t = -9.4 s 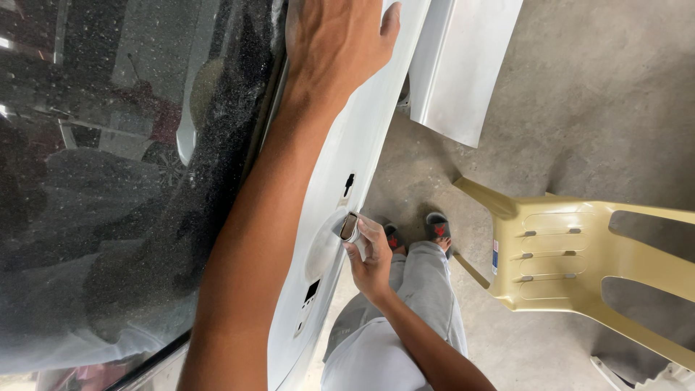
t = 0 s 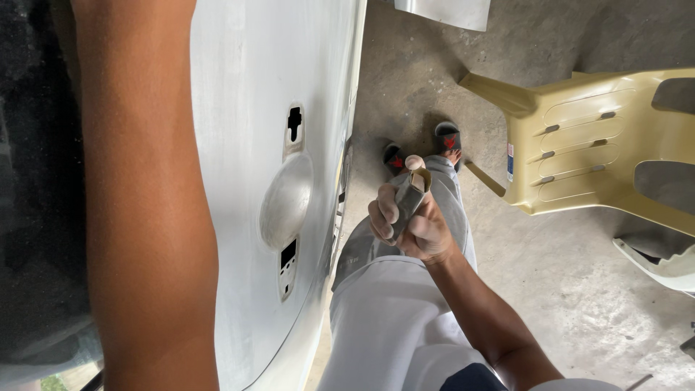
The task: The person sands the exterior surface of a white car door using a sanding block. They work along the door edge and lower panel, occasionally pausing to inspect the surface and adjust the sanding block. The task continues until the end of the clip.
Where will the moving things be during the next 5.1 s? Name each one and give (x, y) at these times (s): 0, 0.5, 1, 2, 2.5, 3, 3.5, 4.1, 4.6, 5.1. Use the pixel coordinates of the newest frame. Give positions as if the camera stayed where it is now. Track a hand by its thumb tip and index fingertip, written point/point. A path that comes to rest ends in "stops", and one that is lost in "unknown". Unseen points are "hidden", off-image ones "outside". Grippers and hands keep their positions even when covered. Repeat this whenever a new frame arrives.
sanding block wrapped in gray sandpaper: (408, 202) (408, 190) (439, 89) (429, 93) (429, 70) (433, 80) (429, 85) (458, 61) (465, 66) (480, 79)
right hand: (426, 217)/(407, 166) (408, 208)/(404, 148) (439, 102)/(450, 37) (458, 100)/(415, 62) (453, 82)/(416, 28) (455, 93)/(408, 38) (468, 97)/(422, 59) (492, 67)/(451, 36) (500, 64)/(477, 47) (511, 87)/(459, 38)

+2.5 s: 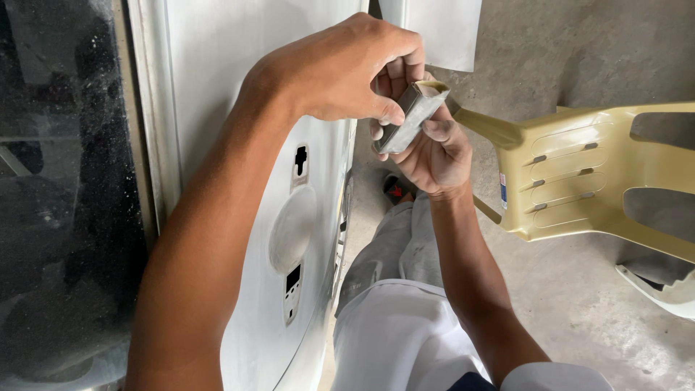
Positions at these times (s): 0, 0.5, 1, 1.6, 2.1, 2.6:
sanding block wrapped in gray sandpaper: (410, 118) (414, 126) (411, 130) (434, 110) (440, 115) (452, 126)
left hand: (398, 119)/(409, 81) (393, 114)/(416, 98) (391, 110)/(416, 101) (411, 121)/(425, 84) (412, 130)/(416, 110) (419, 127)/(421, 119)
right hand: (432, 128)/(399, 84) (433, 137)/(392, 92) (445, 140)/(404, 109) (465, 114)/(429, 89) (470, 112)/(449, 99) (479, 131)/(434, 93)

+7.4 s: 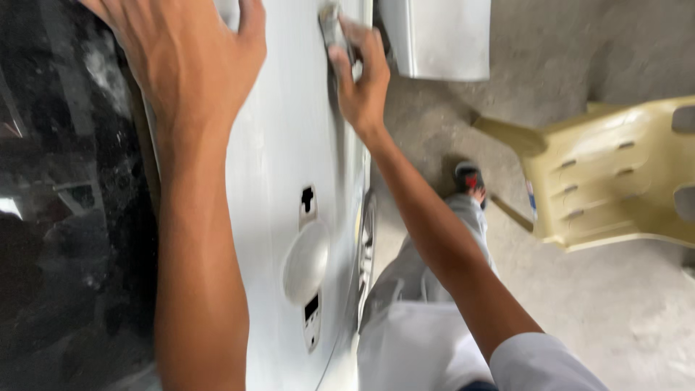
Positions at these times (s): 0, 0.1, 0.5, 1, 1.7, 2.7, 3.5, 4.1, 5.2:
sanding block wrapped in gray sandpaper: (336, 35) (341, 178) (346, 92) (339, 175) outside (328, 94) (342, 8) outside outside
right hand: (341, 95)/(346, 75) (344, 163)/(344, 143) (349, 113)/(351, 93) (349, 99)/(358, 78) (349, 26)/(357, 9) outside outside outside outside

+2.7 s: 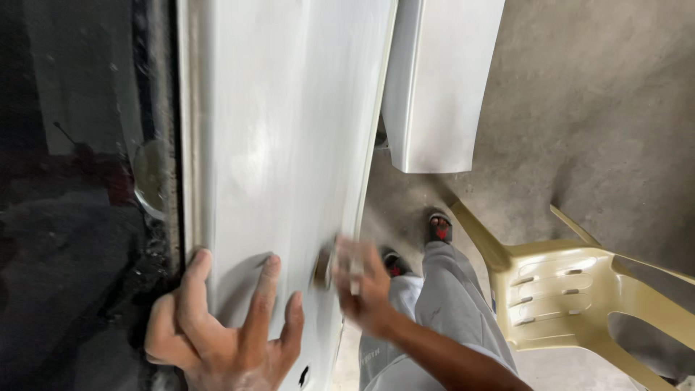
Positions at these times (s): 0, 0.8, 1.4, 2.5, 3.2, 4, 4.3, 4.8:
sanding block wrapped in gray sandpaper: (329, 268) (350, 179) (344, 153) (344, 185) (372, 34) (357, 116) (322, 250) (321, 227)
left hand: (293, 295)/(266, 263) (297, 278)/(279, 248) (296, 265)/(277, 235) (302, 249)/(281, 222) (299, 251)/(278, 224) (293, 255)/(274, 229) (292, 254)/(273, 230) (288, 258)/(270, 233)
right hand: (356, 170)/(360, 153) (371, 117)/(372, 96) (349, 123)/(350, 110) (352, 151)/(350, 134) (363, 91)/(368, 78) (352, 123)/(352, 108) (340, 111)/(346, 88) (332, 194)/(327, 189)

